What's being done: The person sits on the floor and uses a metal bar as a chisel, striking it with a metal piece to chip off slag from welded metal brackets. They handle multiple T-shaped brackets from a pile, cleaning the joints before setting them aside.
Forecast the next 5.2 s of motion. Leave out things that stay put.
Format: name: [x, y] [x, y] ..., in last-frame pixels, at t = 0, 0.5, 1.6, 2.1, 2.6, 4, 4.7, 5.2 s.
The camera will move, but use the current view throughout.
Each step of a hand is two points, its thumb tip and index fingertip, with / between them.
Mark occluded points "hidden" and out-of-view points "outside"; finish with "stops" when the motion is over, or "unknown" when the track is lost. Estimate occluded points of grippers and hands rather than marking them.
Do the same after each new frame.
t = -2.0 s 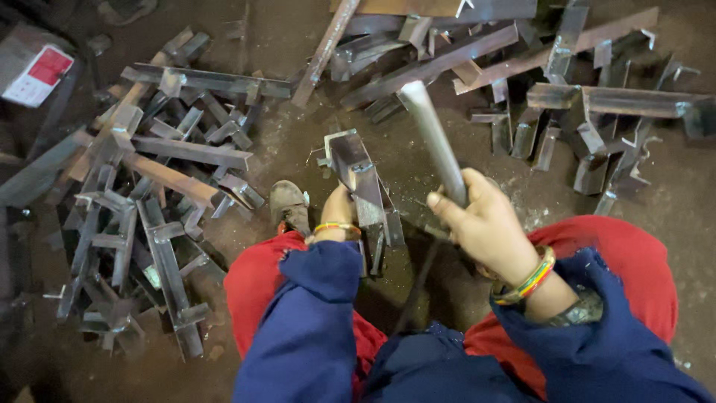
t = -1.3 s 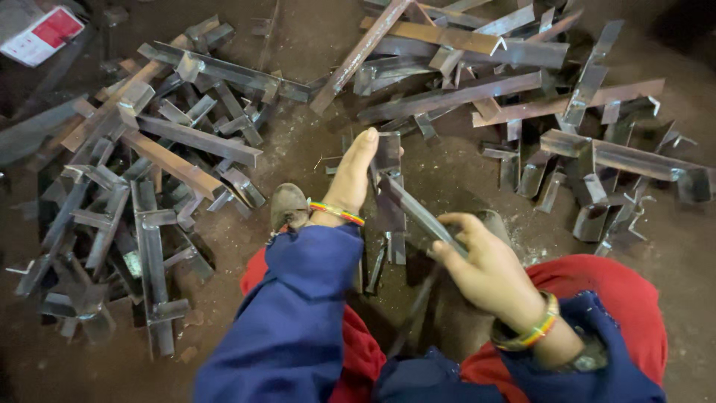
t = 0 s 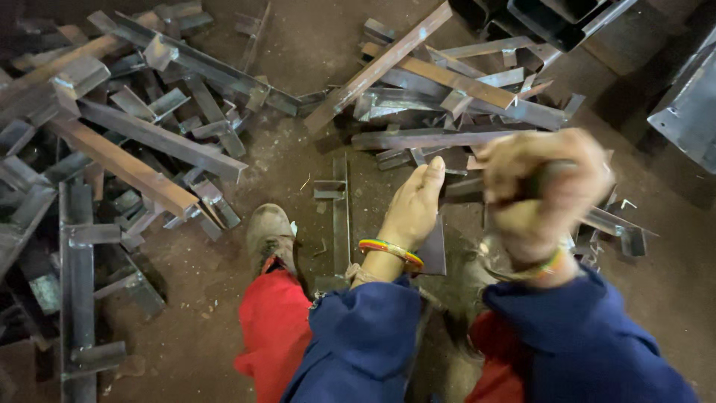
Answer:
metal chisel bar: [492, 188] [468, 186] [456, 201] [457, 200] [444, 264] [449, 201] [445, 192] [459, 190]
left hand: [437, 163]/[439, 183] [433, 161]/[436, 178] [435, 164]/[442, 172] [418, 162]/[427, 173] [422, 163]/[429, 173] [410, 162]/[420, 170] [411, 163]/[426, 173] [407, 163]/[420, 165]
right hand: [554, 169]/[511, 170] [538, 164]/[497, 173] [513, 177]/[472, 181] [516, 156]/[496, 198] [474, 322]/[470, 326] [514, 168]/[480, 204] [514, 128]/[479, 164] [545, 131]/[500, 163]

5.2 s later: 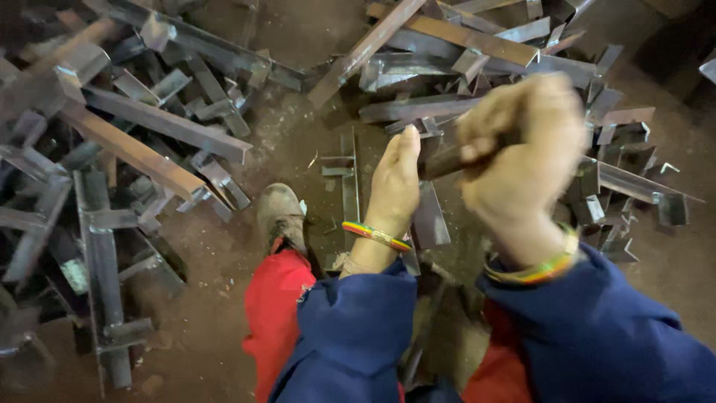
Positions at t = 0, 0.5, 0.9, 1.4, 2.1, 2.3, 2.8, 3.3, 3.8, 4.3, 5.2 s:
metal chisel bar: [461, 159] [459, 160] [447, 164] [457, 158] [459, 156] [467, 152] [459, 161] [484, 139] [454, 156] [455, 152] [471, 145]
left hand: [407, 132]/[423, 134] [409, 133]/[427, 140] [412, 132]/[430, 139] [409, 130]/[427, 135] [420, 126]/[432, 134] [423, 127]/[434, 140] [419, 128]/[435, 138] [412, 128]/[424, 136] [411, 130]/[423, 137] [408, 128]/[424, 143] [405, 126]/[424, 134]
right hand: [560, 84]/[508, 126] [552, 85]/[499, 127] [530, 89]/[486, 133] [537, 80]/[495, 127] [540, 80]/[504, 138] [554, 74]/[515, 135] [530, 71]/[499, 125] [572, 71]/[524, 127] [564, 75]/[517, 135] [530, 66]/[494, 119] [534, 72]/[497, 127]

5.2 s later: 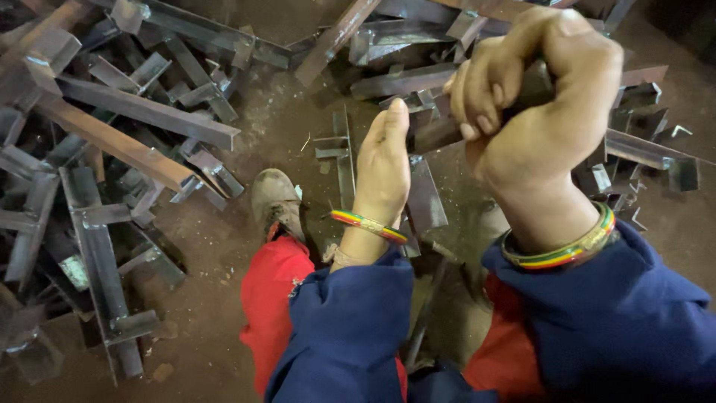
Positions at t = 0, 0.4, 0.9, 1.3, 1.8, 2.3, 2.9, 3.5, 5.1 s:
metal chisel bar: [464, 125] [459, 128] [425, 138] [436, 137] [489, 122] [465, 134] [492, 124] [446, 142] [407, 220]
welded angle-iron bracket: [421, 181] [427, 186] [421, 191] [419, 188] [420, 190] [421, 191] [421, 186] [392, 181] hidden
left hand: [396, 108]/[418, 115] [403, 114]/[423, 119] [395, 115]/[421, 118] [388, 112]/[413, 121] [390, 110]/[412, 123] [383, 115]/[402, 120] [390, 113]/[405, 133] [344, 105]/[369, 110] unknown
right hand: [532, 37]/[493, 104] [534, 34]/[493, 99] [482, 57]/[450, 120] [503, 43]/[463, 100] [586, 32]/[532, 81] [527, 46]/[496, 96] [555, 46]/[529, 83] [475, 83]/[480, 102] [413, 217]/[415, 208]

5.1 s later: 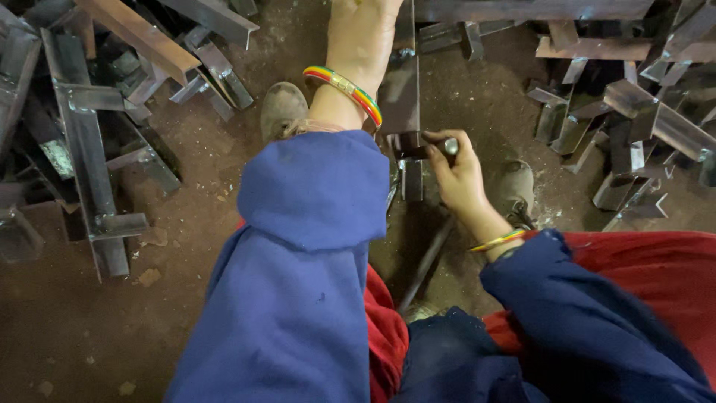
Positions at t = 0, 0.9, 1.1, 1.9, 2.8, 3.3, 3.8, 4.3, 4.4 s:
metal chisel bar: [427, 149] [415, 212] [415, 200] [417, 182] [421, 196] [422, 192] [431, 180] [449, 172] [455, 158]
welded angle-iron bracket: hidden [369, 89] [366, 83] [381, 83] [361, 81] [378, 81] [451, 86] [474, 86] [482, 88]
right hand: [436, 146]/[439, 136] [419, 234]/[429, 215] [417, 223]/[426, 209] [420, 205]/[431, 193] [427, 207]/[431, 188] [431, 216]/[431, 195] [444, 216]/[439, 184] [452, 185]/[455, 175] [459, 176]/[466, 165]

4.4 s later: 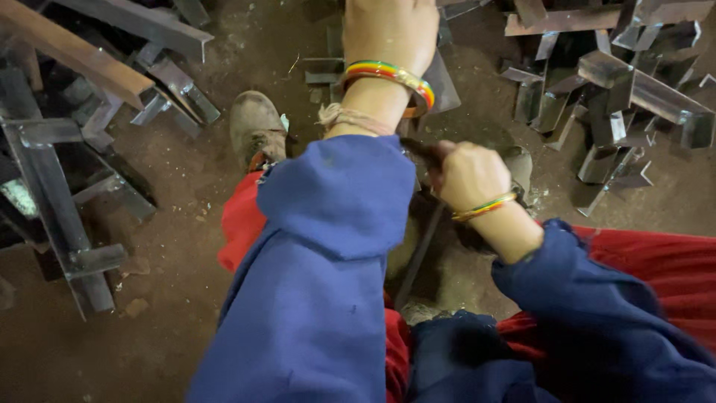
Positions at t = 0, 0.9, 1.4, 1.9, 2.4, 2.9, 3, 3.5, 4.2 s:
metal chisel bar: [425, 152] [421, 139] [423, 138] [429, 140] [430, 151] [412, 158] [420, 148] [403, 141] [407, 152]
welded angle-iron bracket: [439, 81] [433, 79] [385, 81] [373, 80] [355, 84] [372, 86] [371, 85] [331, 88] [359, 84]
left hand: outside outside outside outside [351, 1]/outside [383, 2]/outside outside [319, 5]/outside outside
right hand: [431, 170]/[437, 158] [424, 148]/[432, 145] [441, 135]/[438, 131] [452, 139]/[441, 134] [447, 138]/[431, 135] [423, 147]/[417, 147] [439, 144]/[427, 140] [433, 145]/[415, 140] [433, 158]/[426, 153]

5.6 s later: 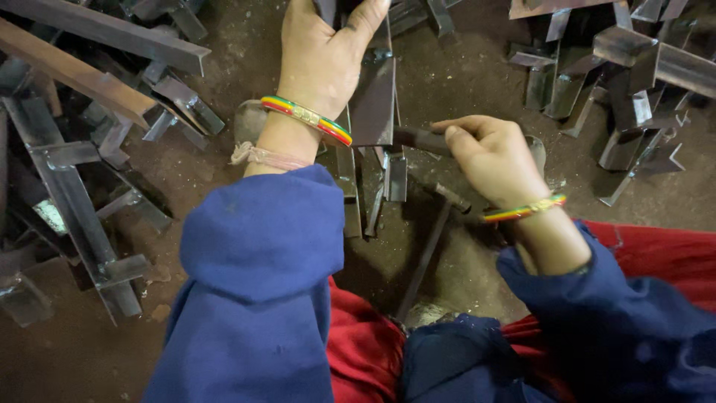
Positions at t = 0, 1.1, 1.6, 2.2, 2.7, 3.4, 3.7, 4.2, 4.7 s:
metal chisel bar: [434, 142] [418, 184] [412, 190] [417, 176] [576, 94] [521, 106] [483, 129] [505, 125] [488, 135]
welded angle-iron bracket: [374, 90] [382, 85] [369, 76] [378, 72] [365, 86] [497, 146] [514, 177] [484, 164] [454, 179]
left hand: outside outside/[352, 1] outside outside [346, 4]/outside [504, 146]/[478, 112] [527, 170]/[508, 147] [449, 186]/[433, 162] [414, 159]/[430, 186]
right hand: [449, 138]/[439, 135] [430, 201]/[436, 193] [424, 216]/[413, 196] [434, 201]/[431, 181] [636, 98]/[600, 85] [519, 145]/[503, 137] [495, 148]/[496, 134] [505, 147]/[499, 144] [503, 156]/[498, 142]

